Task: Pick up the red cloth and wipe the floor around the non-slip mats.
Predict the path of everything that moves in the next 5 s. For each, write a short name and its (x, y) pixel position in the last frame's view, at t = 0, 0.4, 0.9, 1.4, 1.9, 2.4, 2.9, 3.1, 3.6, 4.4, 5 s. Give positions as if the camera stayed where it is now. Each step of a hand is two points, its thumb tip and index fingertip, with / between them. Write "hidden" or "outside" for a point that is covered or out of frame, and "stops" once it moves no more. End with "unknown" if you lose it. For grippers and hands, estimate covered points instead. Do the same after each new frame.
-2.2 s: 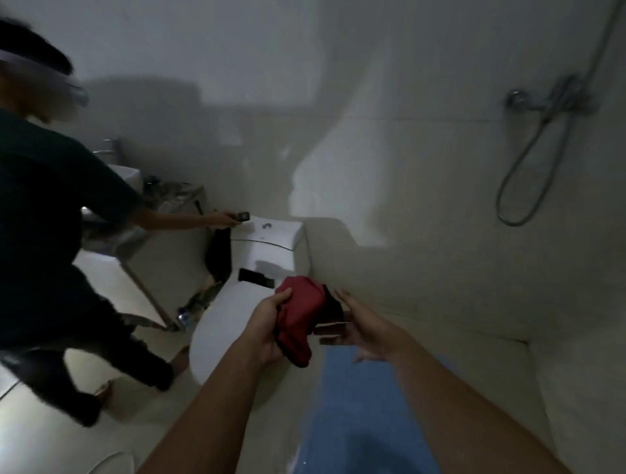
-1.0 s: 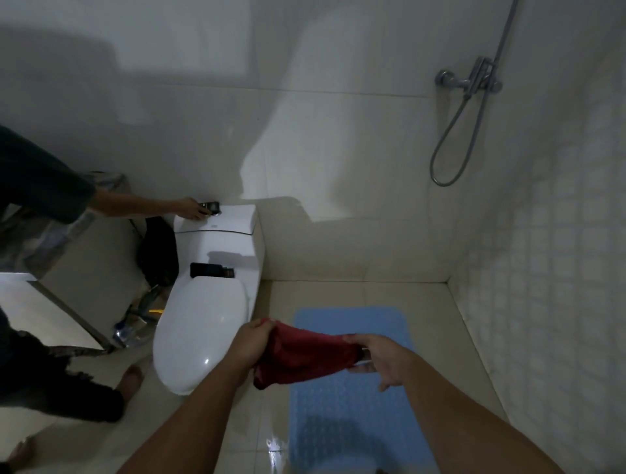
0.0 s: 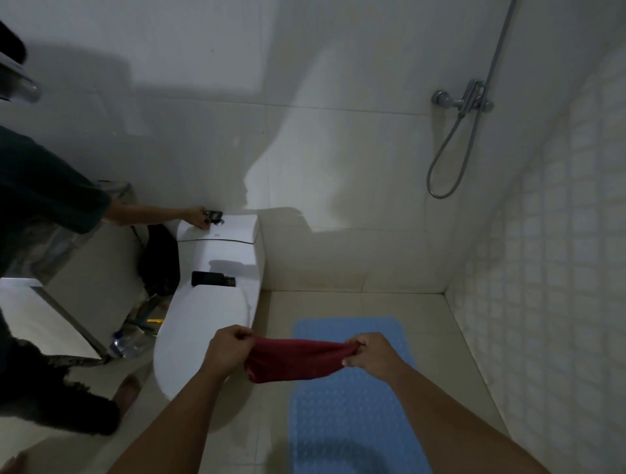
red cloth with black trim: (296, 359) (296, 356) (302, 333) (332, 322) (349, 329) (350, 416) (284, 381) (276, 398) (275, 425) (280, 374) (281, 348)
left hand: (248, 342)/(255, 335) (233, 338)/(237, 339) (288, 309)/(289, 297) (326, 310)/(321, 307) (328, 317)/(331, 321) (329, 446)/(327, 452) (301, 461)/(277, 459) (303, 470)/(279, 468) outside outside/(271, 469) (308, 382)/(305, 375)
right hand: (344, 368)/(344, 355) (354, 346)/(348, 347) (311, 307)/(303, 299) (332, 295)/(330, 296) (347, 316)/(344, 318) (348, 407)/(349, 415) (284, 384)/(282, 381) (275, 415)/(270, 406) (285, 437)/(276, 433) (285, 387)/(276, 378) (283, 358)/(277, 351)

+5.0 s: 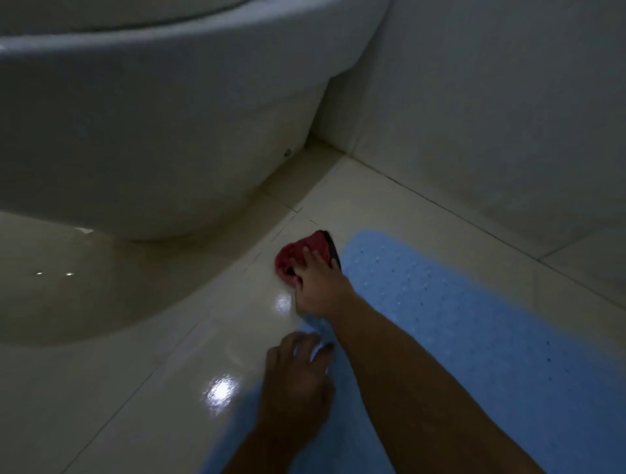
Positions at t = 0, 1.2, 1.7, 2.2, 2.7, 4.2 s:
red cloth with black trim: (305, 257) (483, 263) (466, 254) (487, 273) (493, 276) outside
left hand: (327, 384)/(329, 358) (361, 333)/(350, 300) (365, 328)/(356, 293) (370, 331)/(359, 296) (465, 392)/(451, 347) (496, 420)/(463, 346)
right hand: (297, 281)/(293, 258) (468, 295)/(464, 286) (457, 272)/(442, 264) (470, 278)/(469, 272) (483, 284)/(480, 281) outside

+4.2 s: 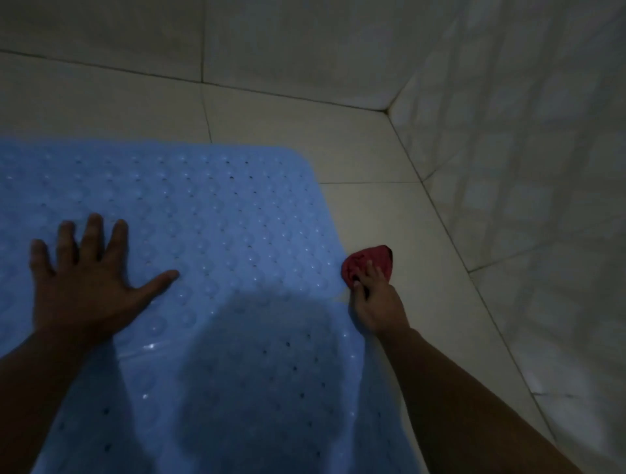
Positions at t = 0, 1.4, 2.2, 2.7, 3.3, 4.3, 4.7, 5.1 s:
red cloth with black trim: (368, 266) outside outside outside outside hidden outside outside
left hand: (173, 271)/(117, 221) outside outside unknown
right hand: (355, 286)/(352, 272) outside outside outside unknown

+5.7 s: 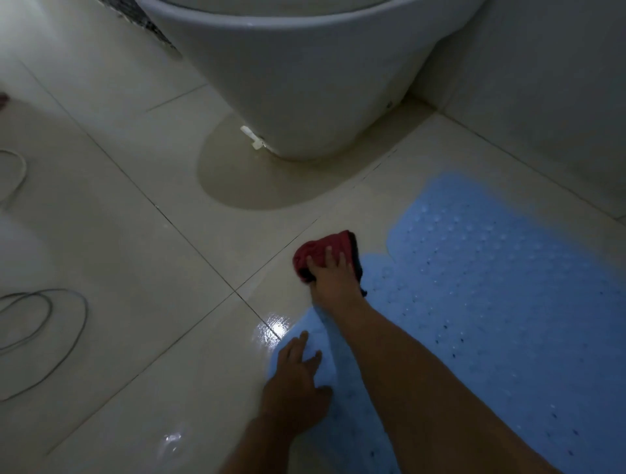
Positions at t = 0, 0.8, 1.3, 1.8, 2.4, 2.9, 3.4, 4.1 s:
red cloth with black trim: (327, 257) (281, 390) hidden hidden hidden hidden hidden hidden
left hand: (330, 387)/(320, 347) (247, 334)/(252, 319) unknown
right hand: (315, 283)/(310, 256) (292, 378)/(286, 388) unknown

